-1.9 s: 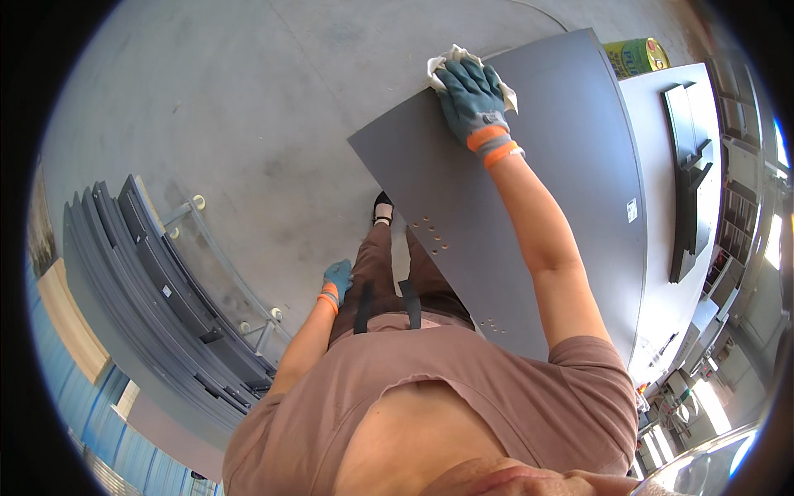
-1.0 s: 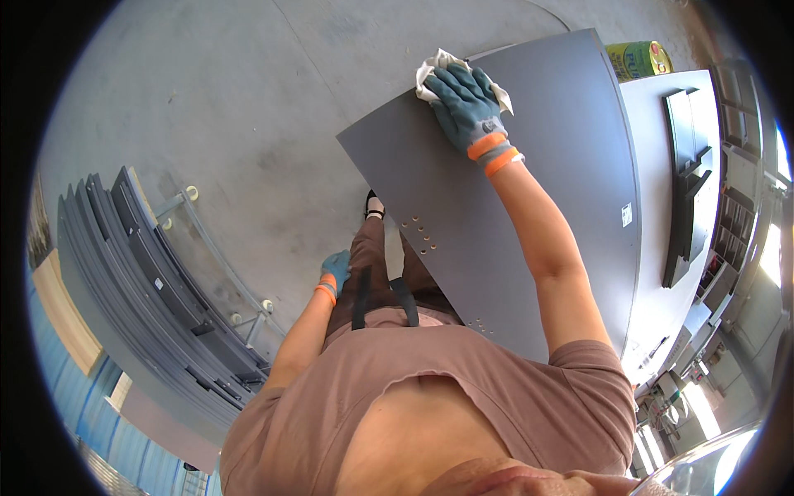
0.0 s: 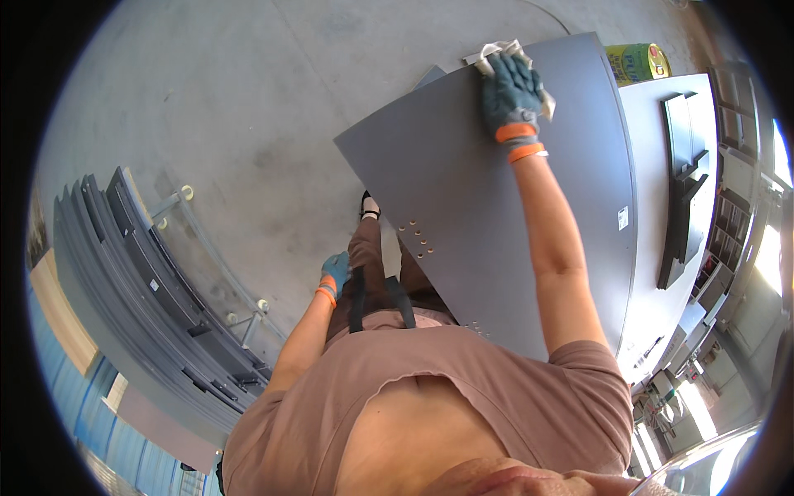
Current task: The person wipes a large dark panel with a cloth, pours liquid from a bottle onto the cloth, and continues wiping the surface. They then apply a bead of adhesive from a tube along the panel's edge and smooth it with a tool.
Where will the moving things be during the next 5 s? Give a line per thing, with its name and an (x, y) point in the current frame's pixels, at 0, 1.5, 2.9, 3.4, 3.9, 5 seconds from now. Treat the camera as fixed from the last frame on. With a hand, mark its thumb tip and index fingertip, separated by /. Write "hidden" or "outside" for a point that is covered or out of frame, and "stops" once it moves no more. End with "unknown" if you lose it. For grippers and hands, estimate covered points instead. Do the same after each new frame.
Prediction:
white cloth: (509, 64) (356, 123) (345, 128) (347, 124) (347, 135) (458, 74)
right hand: (485, 80)/(483, 61) (341, 160)/(335, 134) (341, 170)/(329, 149) (340, 161)/(326, 142) (344, 170)/(330, 149) (437, 93)/(438, 72)

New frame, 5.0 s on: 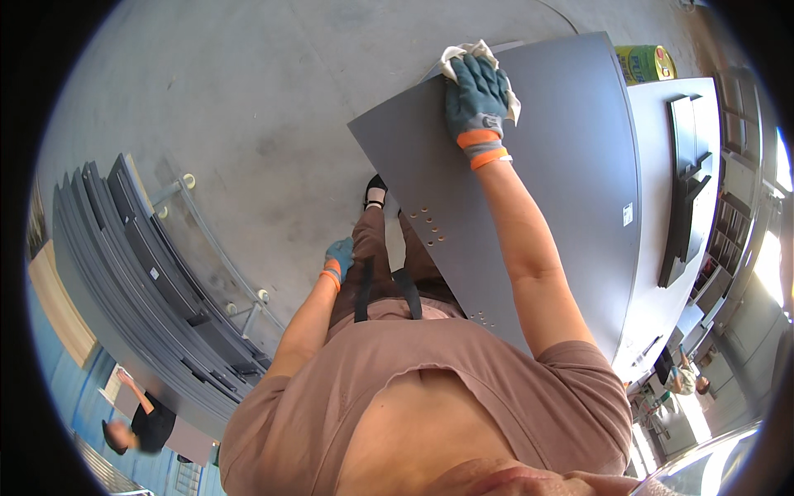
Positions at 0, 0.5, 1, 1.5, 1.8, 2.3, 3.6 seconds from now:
white cloth: (475, 64) (366, 105) (566, 111) (404, 114) (376, 109) (423, 224) (543, 342)
left hand: (351, 237)/(352, 242) (352, 234)/(354, 238) (347, 234)/(348, 238) (344, 225)/(345, 230) (340, 237)/(340, 242) (336, 224)/(336, 227) (403, 259)/(403, 252)
right hand: (454, 82)/(455, 61) (362, 141)/(346, 118) (538, 129)/(536, 105) (397, 150)/(383, 126) (364, 143)/(356, 118) (410, 250)/(398, 230) (533, 345)/(536, 340)

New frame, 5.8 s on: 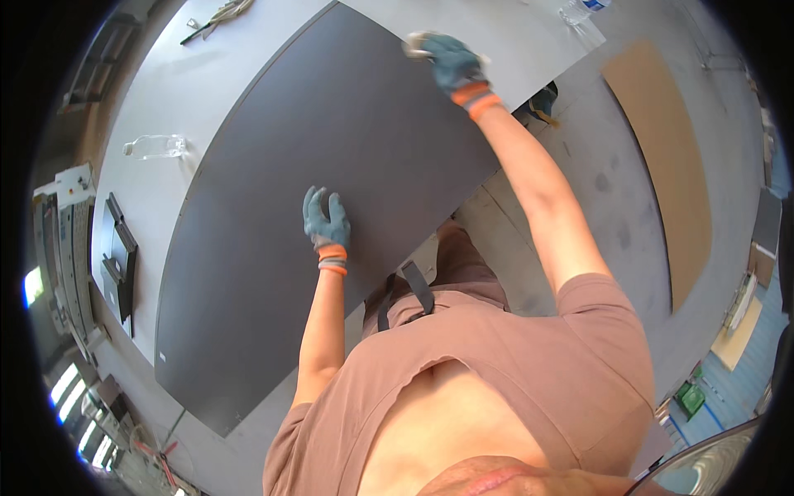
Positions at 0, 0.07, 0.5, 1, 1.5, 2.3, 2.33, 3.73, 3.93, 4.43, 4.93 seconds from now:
white cloth: (419, 46) (396, 46) (384, 100) (526, 167) (463, 48) (487, 58) (487, 58) (487, 58) hidden hidden hidden
gray adhesive tube: hidden hidden hidden hidden outside outside outside (526, 284) (544, 285) (547, 267) (588, 219)
left hand: (326, 203)/(318, 197) (335, 192)/(325, 186) (362, 208)/(351, 203) (381, 206)/(373, 197) (398, 164)/(388, 159) (411, 130)/(398, 126) (412, 130)/(399, 126) (492, 309)/(493, 303) (506, 308)/(509, 311) (508, 293)/(509, 291) (461, 280)/(464, 285)
right hand: (450, 62)/(438, 55) (411, 51)/(395, 45) (404, 124)/(384, 107) (534, 175)/(526, 164) (471, 57)/(466, 40) outside outside (505, 290)/(494, 283) (523, 283)/(511, 283) (528, 261)/(517, 266) (579, 203)/(566, 202)

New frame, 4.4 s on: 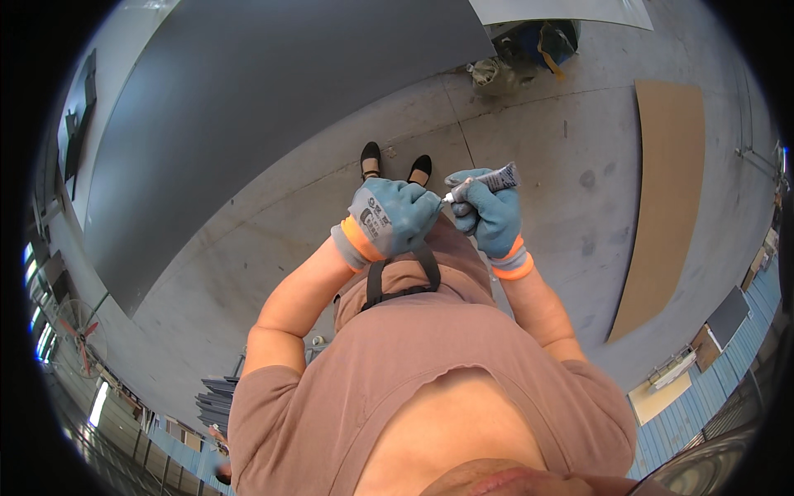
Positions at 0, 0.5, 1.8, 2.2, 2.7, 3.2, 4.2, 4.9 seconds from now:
gray adhesive tube: (485, 184) (568, 151) (527, 129) (517, 89) (484, 72) (482, 77) stops
left hand: (426, 213)/(427, 209) (366, 171)/(371, 182) outside outside outside outside outside outside
right hand: (466, 179)/(449, 182) (562, 143)/(544, 136) (519, 134)/(510, 127) (499, 97)/(496, 90) (475, 87)/(473, 80) (466, 93)/(468, 86) stops

